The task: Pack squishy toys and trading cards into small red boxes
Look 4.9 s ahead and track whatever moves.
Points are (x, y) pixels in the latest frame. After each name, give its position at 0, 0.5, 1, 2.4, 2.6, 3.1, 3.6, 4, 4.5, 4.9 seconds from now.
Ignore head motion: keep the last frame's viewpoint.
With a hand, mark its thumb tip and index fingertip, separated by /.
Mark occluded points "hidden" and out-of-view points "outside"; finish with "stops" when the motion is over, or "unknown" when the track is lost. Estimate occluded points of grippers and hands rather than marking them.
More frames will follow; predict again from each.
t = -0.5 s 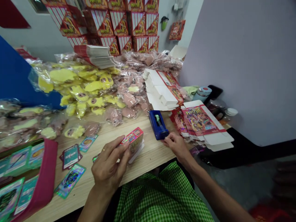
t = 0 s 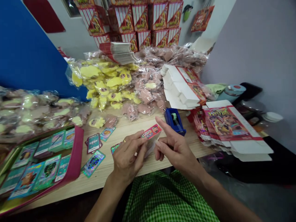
small red printed box: (150, 138) (149, 135) (154, 127) (175, 148) (169, 147) (148, 144) (149, 135) (156, 137) (156, 143) (156, 143)
wrapped yellow squishy toy: (97, 122) (97, 122) (97, 122) (93, 115) (98, 101) (171, 138) hidden hidden hidden hidden
trading cards: (115, 149) (115, 149) (115, 149) (115, 149) (115, 149) (115, 149) (115, 149) (115, 149) (115, 149) (112, 156)
left hand: (144, 143)/(146, 140) (144, 143)/(150, 134) (148, 131)/(149, 132) (166, 156)/(162, 145) (163, 173)/(150, 140) (149, 167)/(141, 133) (162, 154)/(133, 129) (112, 154)/(112, 148) (89, 168)/(96, 160) (93, 169)/(97, 168)
right hand: (154, 142)/(152, 118) (148, 139)/(153, 118) (146, 140)/(156, 121) (99, 116)/(97, 117) (110, 101)/(103, 96) (199, 143)/(173, 151) (182, 148)/(170, 141) (136, 150)/(130, 144) (123, 155)/(117, 155) (121, 162)/(117, 164)

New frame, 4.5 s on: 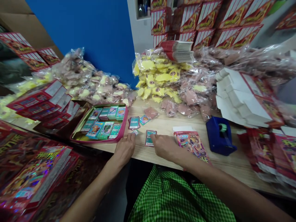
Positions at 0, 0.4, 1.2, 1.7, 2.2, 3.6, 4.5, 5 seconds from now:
small red printed box: (191, 146) (191, 146) (191, 146) (191, 146) (191, 153) (190, 135) (189, 138) (201, 142)
trading cards: (150, 138) (150, 139) (147, 139) (159, 134) (220, 123) hidden hidden hidden
left hand: (130, 140)/(133, 137) (132, 142)/(133, 143) (131, 135)/(132, 135) (155, 133)/(149, 135) (191, 133)/(182, 134) (182, 132)/(185, 125) (182, 140)/(191, 136) (195, 142)/(206, 139)
right hand: (158, 143)/(152, 140) (155, 148)/(150, 147) (154, 142)/(147, 140) (164, 131)/(163, 136) (227, 123)/(219, 114) (214, 136)/(211, 129) (215, 143)/(207, 147) (235, 145)/(234, 145)

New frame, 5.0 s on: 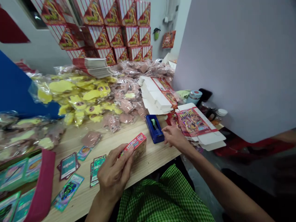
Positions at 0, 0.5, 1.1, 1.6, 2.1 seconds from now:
left hand: (129, 154)/(133, 148) (131, 154)/(136, 146) (133, 154)/(136, 149) (133, 153)/(138, 144) (139, 138)/(135, 142)
right hand: (162, 132)/(162, 132) (158, 136)/(161, 140) (145, 151)/(138, 145) (134, 148)/(137, 129) (136, 147)/(141, 129)

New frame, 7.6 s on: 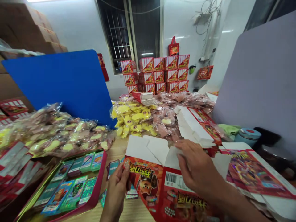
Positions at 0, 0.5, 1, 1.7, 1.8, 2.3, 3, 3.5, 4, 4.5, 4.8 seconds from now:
large red and white display box: (164, 182) (173, 171) (173, 176) (165, 186) (164, 192) (168, 201) (165, 198) (168, 209) (168, 218) outside (162, 218)
left hand: (132, 164)/(131, 167) (180, 202)/(171, 183) (142, 185)/(146, 179) (142, 193)/(143, 178) (143, 200)/(145, 194) (151, 217)/(152, 199) (139, 216)/(134, 183) (141, 195)/(141, 181) (150, 208)/(145, 168) (141, 197)/(149, 194) (139, 190)/(146, 175)
right hand: (181, 154)/(173, 149) (179, 186)/(174, 184) unknown

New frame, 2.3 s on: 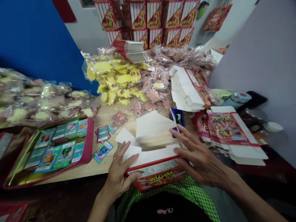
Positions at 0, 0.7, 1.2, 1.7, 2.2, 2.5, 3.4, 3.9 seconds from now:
large red and white display box: (153, 157) (150, 156) (152, 162) (152, 165) (150, 180) (147, 167) (152, 189) (146, 101)
left hand: (137, 169)/(139, 156) (127, 169)/(120, 147) (127, 155)/(129, 144) (137, 161)/(133, 132) (128, 156)/(136, 152) (126, 150)/(134, 138) (138, 172)/(143, 160) (126, 147)/(138, 137)
right hand: (179, 156)/(173, 155) (177, 155)/(177, 131) (167, 148)/(160, 135) (165, 150)/(160, 126) (161, 146)/(150, 142) (159, 144)/(147, 139) (159, 162)/(148, 154) unknown

